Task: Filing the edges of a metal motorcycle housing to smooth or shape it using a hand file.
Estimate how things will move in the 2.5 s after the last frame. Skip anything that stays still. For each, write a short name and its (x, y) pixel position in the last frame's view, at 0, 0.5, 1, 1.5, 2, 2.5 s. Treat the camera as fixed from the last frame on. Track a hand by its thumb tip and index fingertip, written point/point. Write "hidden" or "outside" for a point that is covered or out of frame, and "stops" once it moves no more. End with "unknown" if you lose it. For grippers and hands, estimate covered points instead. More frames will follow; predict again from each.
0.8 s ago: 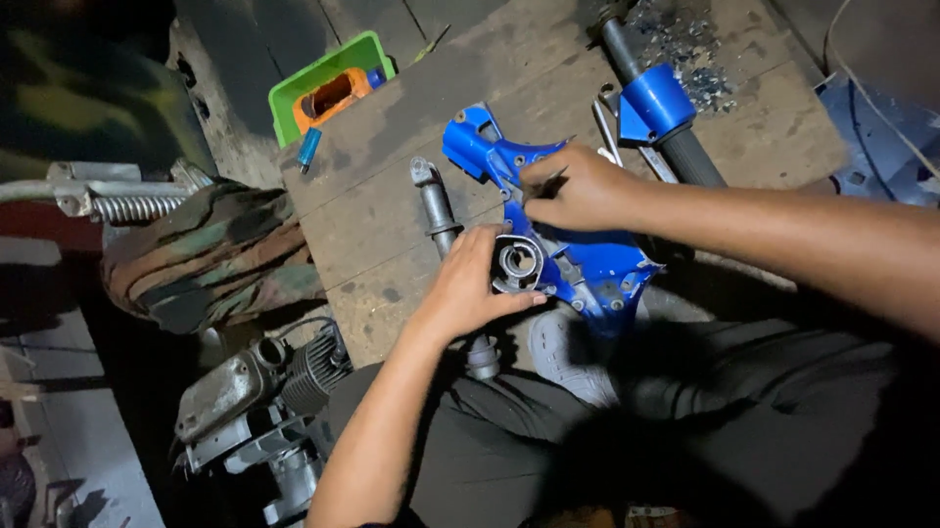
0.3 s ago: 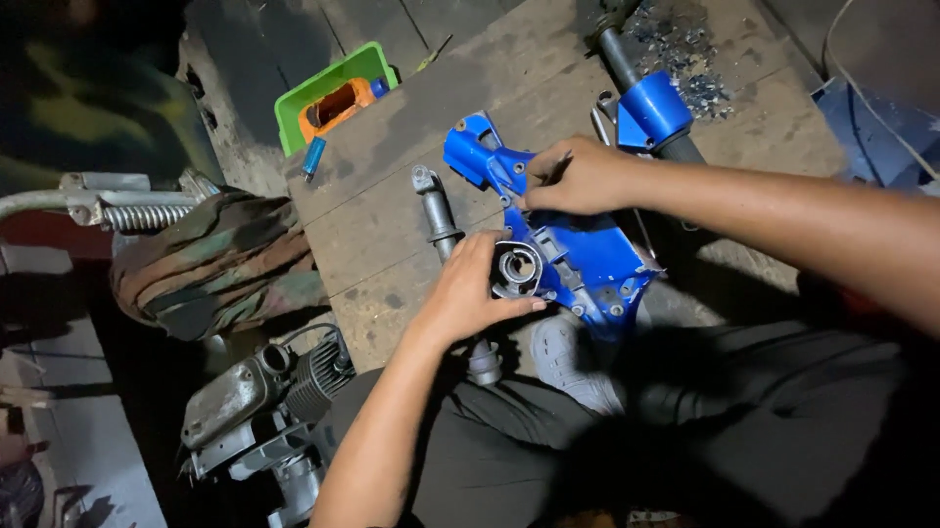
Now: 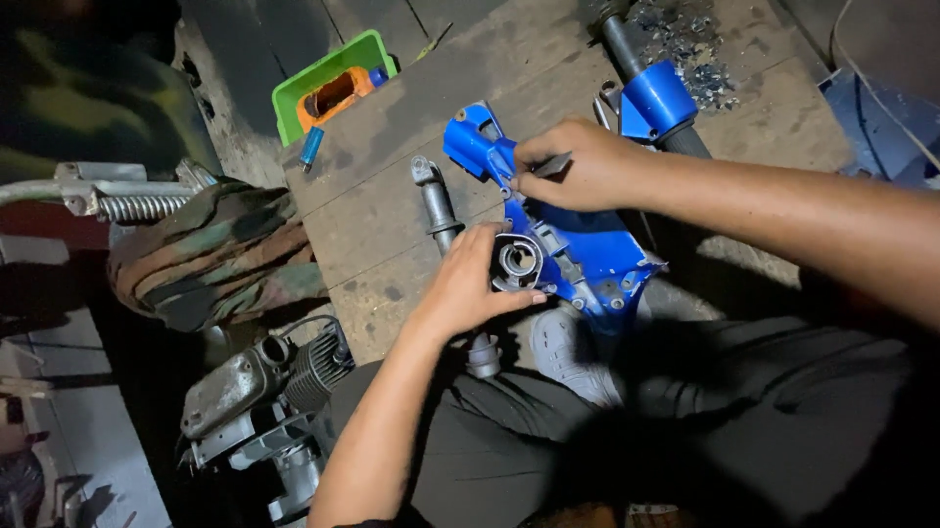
small dark flat file: (551, 166) (576, 184) (555, 190) (540, 179) (552, 172) (542, 180)
right hand: (526, 191)/(522, 187) (570, 231)/(572, 234) (547, 224)/(555, 233) (535, 207)/(536, 197) (532, 197)/(513, 180) (526, 198)/(516, 189)

